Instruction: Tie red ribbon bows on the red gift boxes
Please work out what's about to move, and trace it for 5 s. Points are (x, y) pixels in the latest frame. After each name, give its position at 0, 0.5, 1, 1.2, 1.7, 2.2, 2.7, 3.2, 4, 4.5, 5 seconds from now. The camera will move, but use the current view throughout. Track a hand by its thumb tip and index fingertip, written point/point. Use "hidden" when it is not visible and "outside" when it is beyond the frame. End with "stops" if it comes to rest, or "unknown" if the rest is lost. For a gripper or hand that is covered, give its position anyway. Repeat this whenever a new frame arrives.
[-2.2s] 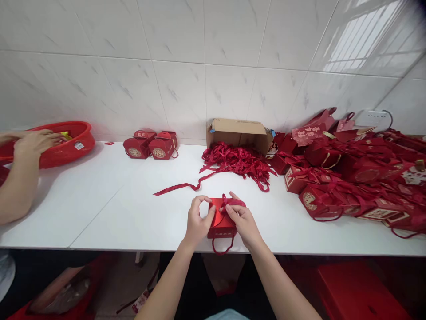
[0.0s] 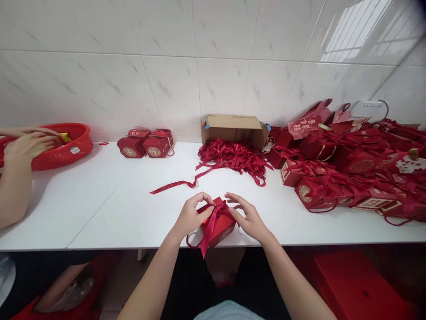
left hand: (211, 206)/(213, 206) (208, 206)/(211, 207) (209, 204)/(214, 204) (207, 202)/(214, 202) (211, 205)/(209, 209) (213, 205)/(208, 214) (219, 213)/(218, 215) (218, 216)/(216, 214) (211, 209)/(207, 218) (220, 215)/(218, 217) (217, 215)/(213, 218)
right hand: (231, 209)/(226, 196) (230, 215)/(211, 212) (229, 220)/(210, 225) (230, 219)/(210, 225) (231, 218)/(211, 225) (231, 219)/(211, 227) (232, 215)/(219, 223) (233, 208)/(240, 209) (234, 207)/(228, 205) (235, 206)/(231, 206) (239, 206)/(234, 206)

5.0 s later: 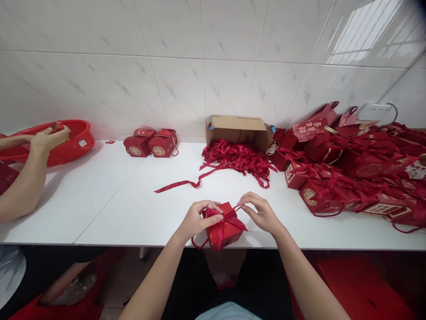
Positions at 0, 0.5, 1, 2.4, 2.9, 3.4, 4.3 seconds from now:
red gift box with ribbon bow: (224, 226) (221, 227) (222, 227) hidden (326, 155) stops
left hand: (222, 215)/(217, 218) (214, 207)/(209, 216) (212, 202)/(207, 212) (195, 206)/(192, 206) (193, 206)/(190, 206) (169, 173)/(164, 167) (168, 163)/(166, 159)
right hand: (243, 207)/(239, 207) (219, 219)/(219, 220) (219, 218)/(221, 221) unknown

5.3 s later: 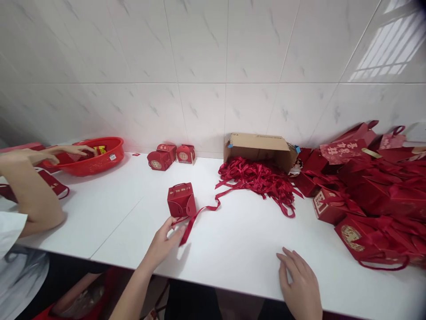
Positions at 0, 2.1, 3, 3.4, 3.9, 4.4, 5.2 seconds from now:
red gift box with gold emblem: (181, 201) (216, 247) (232, 256) (232, 256) (233, 264) (230, 260) (230, 263)
red satin ribbon: (205, 209) hidden (236, 242) (236, 240) (236, 241) (316, 315) (247, 288)
left hand: (183, 226)/(181, 227) (204, 245)/(192, 228) (223, 246)/(227, 245) (224, 247)/(230, 240) (224, 243)/(227, 234) (216, 243)/(215, 235) (209, 238)/(214, 236)

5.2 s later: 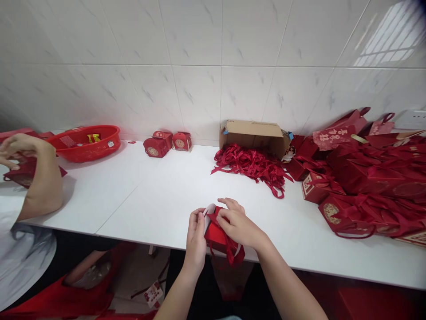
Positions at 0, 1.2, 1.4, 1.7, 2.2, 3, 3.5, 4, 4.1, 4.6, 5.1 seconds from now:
red gift box with gold emblem: (219, 231) (223, 228) (223, 229) (223, 229) (224, 227) (230, 224) stops
red satin ribbon: (234, 251) (241, 227) (242, 227) (238, 222) (229, 218) (230, 215) (231, 214) (230, 215) stops
left hand: (201, 212)/(207, 211) (190, 215)/(190, 214) (207, 210)/(208, 223) (202, 210)/(191, 224) (201, 215)/(186, 225) (205, 213)/(200, 218) (208, 225)/(209, 217) (182, 215)/(186, 209) (177, 214)/(181, 208) (171, 185)/(173, 184) (223, 168)/(222, 165)
right hand: (219, 217)/(220, 229) (249, 220)/(243, 231) (247, 217)/(247, 240) (252, 218)/(258, 227) (262, 214)/(273, 223) (260, 217)/(267, 220) (257, 227)/(250, 224) (274, 222)/(276, 225) (278, 222)/(278, 225) (304, 198)/(304, 196) (266, 166)/(259, 170)

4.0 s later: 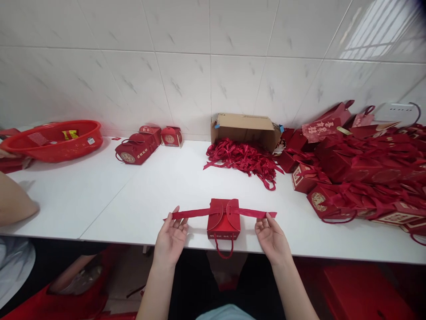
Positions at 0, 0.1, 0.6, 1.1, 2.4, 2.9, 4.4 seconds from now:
red satin ribbon: (224, 211) (224, 211) (224, 212) (226, 214) (229, 187) (221, 185) (225, 209)
left hand: (174, 214)/(178, 207) (168, 213)/(173, 207) (160, 183)/(162, 183) (214, 163)/(213, 160) (231, 190)/(224, 176) (216, 179)/(217, 176) (223, 219)/(225, 204)
right hand: (266, 214)/(268, 217) (270, 214)/(271, 217) (295, 190)/(295, 188) (258, 160)/(252, 164) (236, 189)/(225, 190) (238, 188)/(224, 187) (232, 217)/(227, 203)

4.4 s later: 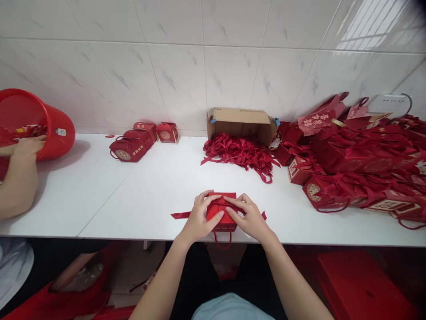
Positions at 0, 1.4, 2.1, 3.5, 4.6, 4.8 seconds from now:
left hand: (221, 212)/(222, 197) (211, 207)/(209, 209) (209, 208)/(200, 211) (213, 200)/(208, 203) (220, 208)/(219, 208) (221, 209)/(220, 210)
right hand: (229, 209)/(224, 196) (232, 204)/(239, 213) (248, 202)/(250, 211) (228, 204)/(221, 205) (226, 204)/(227, 208) (226, 203)/(232, 202)

